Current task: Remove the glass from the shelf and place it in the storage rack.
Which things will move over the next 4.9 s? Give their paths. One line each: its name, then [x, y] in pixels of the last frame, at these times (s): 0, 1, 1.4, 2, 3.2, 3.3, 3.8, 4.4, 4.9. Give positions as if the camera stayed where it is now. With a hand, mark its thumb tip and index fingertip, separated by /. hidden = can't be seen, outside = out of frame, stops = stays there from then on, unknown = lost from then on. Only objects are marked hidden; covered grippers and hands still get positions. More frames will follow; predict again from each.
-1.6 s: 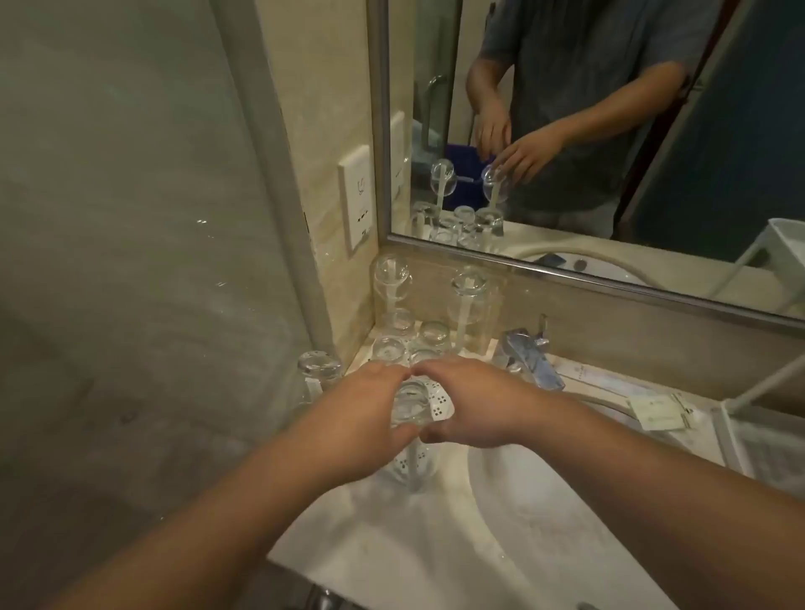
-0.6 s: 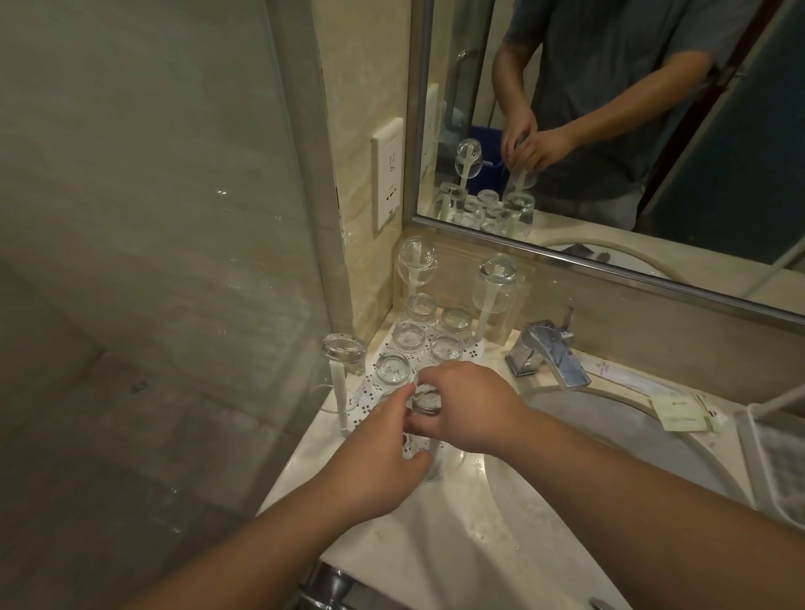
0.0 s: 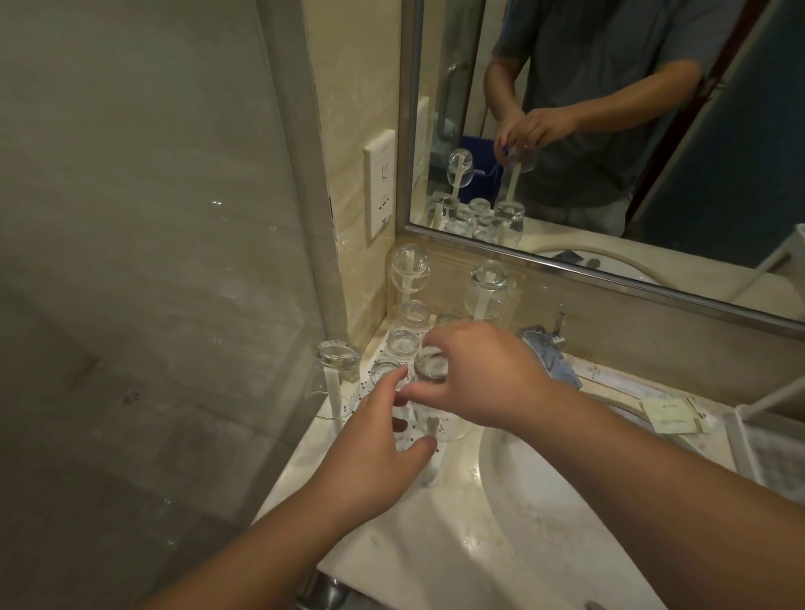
clear glass cup: [435, 390] [455, 346] [473, 353] [497, 379] outside outside outside outside outside
left hand: [438, 433]/[411, 359] [446, 398]/[445, 350] [495, 408]/[448, 330] [532, 442]/[494, 343] outside outside outside outside outside
right hand: [394, 388]/[427, 359] [449, 296]/[458, 308] [494, 315]/[445, 357] [516, 356]/[489, 357] outside outside outside outside outside

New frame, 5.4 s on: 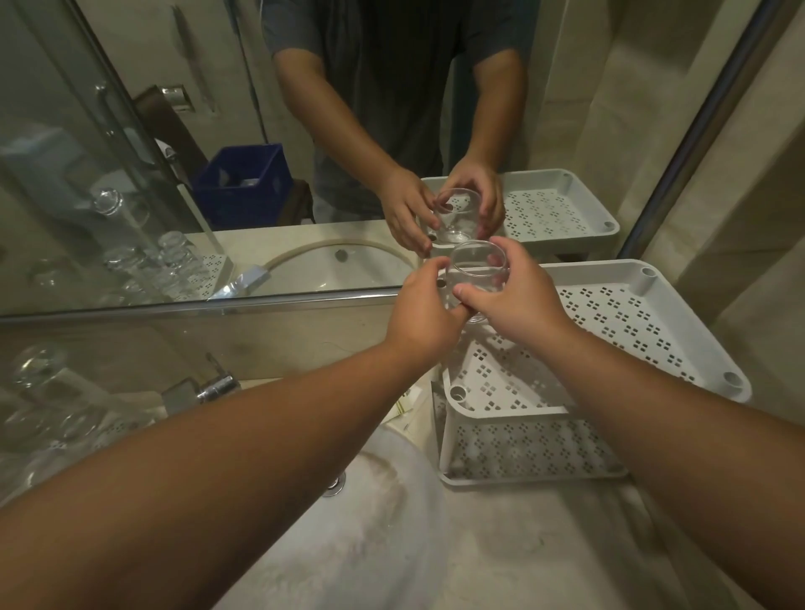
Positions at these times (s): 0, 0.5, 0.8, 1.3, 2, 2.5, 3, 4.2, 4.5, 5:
left hand: [475, 296]/[443, 255] [478, 298]/[438, 263] [476, 299]/[436, 263] [336, 306]/[307, 265] outside outside outside outside outside outside
right hand: [453, 285]/[488, 237] [457, 287]/[494, 235] [454, 288]/[498, 230] [331, 279]/[354, 206] outside outside outside outside outside outside

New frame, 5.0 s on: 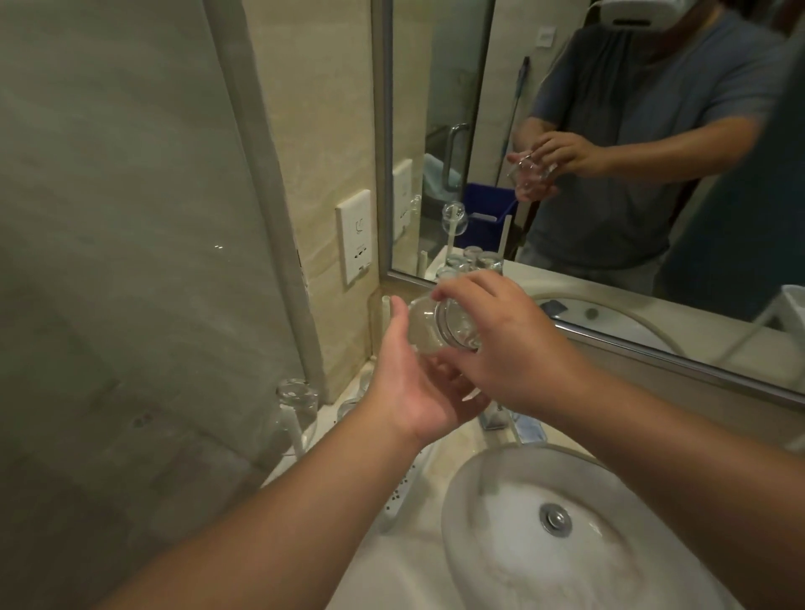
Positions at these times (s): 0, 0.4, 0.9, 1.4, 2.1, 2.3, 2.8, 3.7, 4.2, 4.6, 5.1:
clear glass cup: [441, 325] [468, 357] [492, 343] [563, 341] outside outside outside outside outside outside outside
left hand: [405, 286]/[481, 334] [441, 305]/[511, 336] [534, 334]/[491, 292] [612, 404]/[564, 287] outside outside outside outside outside outside outside
right hand: [436, 352]/[429, 296] [457, 399]/[452, 331] [531, 362]/[540, 268] [543, 371]/[569, 268] [787, 441]/outside outside outside outside outside outside outside

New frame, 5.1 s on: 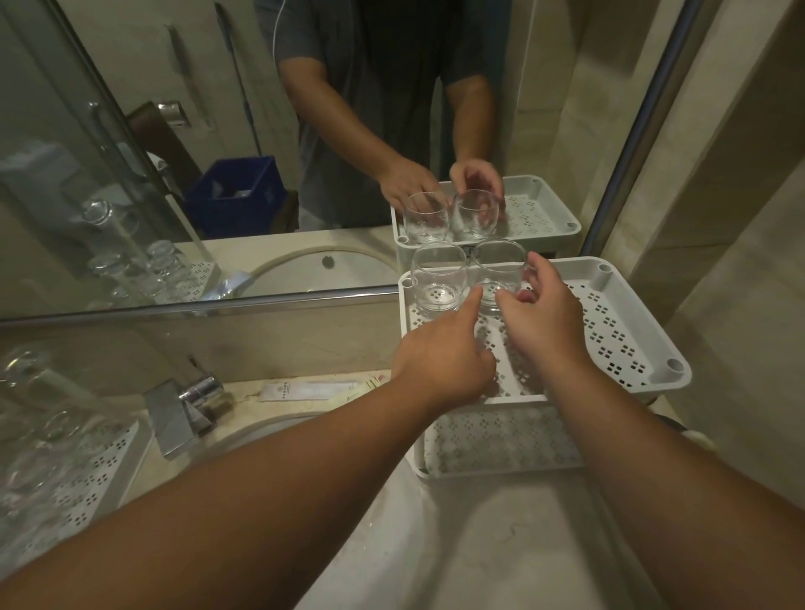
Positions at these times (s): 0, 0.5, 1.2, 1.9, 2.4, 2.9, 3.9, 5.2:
left hand: [485, 337]/[476, 271] [479, 328]/[473, 281] [221, 345]/[233, 305] outside outside outside outside outside
right hand: [500, 289]/[530, 249] [491, 293]/[536, 245] [247, 324]/[237, 254] outside outside outside outside outside

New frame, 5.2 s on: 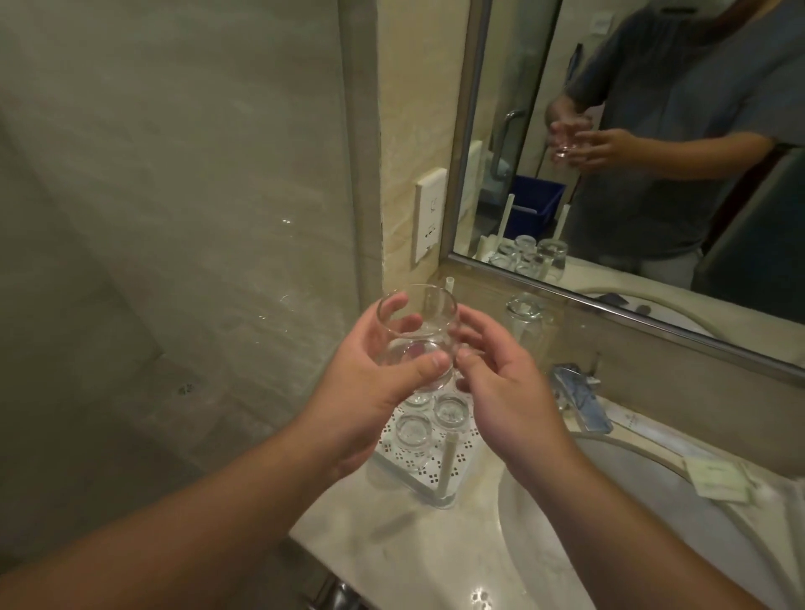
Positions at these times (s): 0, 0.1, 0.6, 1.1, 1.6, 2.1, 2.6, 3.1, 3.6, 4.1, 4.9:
clear glass cup: [418, 335] [445, 331] [684, 353] outside outside outside outside outside outside outside outside
left hand: [445, 368]/[417, 298] [473, 369]/[443, 292] [716, 400]/[646, 296] outside outside outside outside outside outside outside outside
right hand: [453, 344]/[446, 301] [468, 352]/[466, 294] [652, 387]/[670, 323] outside outside outside outside outside outside outside outside

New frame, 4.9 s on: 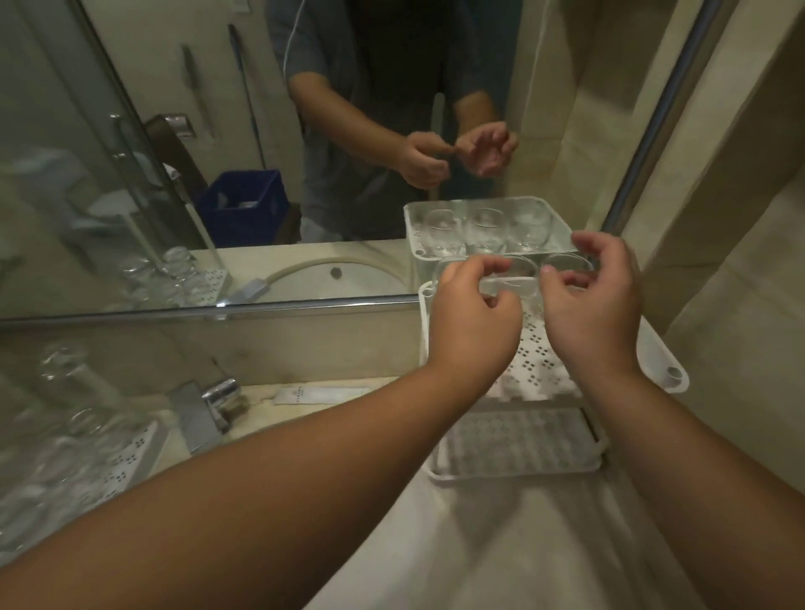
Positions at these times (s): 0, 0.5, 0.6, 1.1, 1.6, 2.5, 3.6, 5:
clear glass cup: [72, 376] [72, 376] [72, 376] [72, 376] [66, 364] [70, 355] outside outside
left hand: [502, 290]/[515, 261] [205, 312]/[205, 274] [143, 328]/[149, 287] outside [9, 406]/[0, 365] outside/[8, 383] outside outside
right hand: [547, 263]/[571, 235] [250, 276]/[243, 247] [194, 292]/[187, 259] [55, 354]/[55, 312] [20, 380]/[36, 327] [10, 375]/[36, 327] outside outside

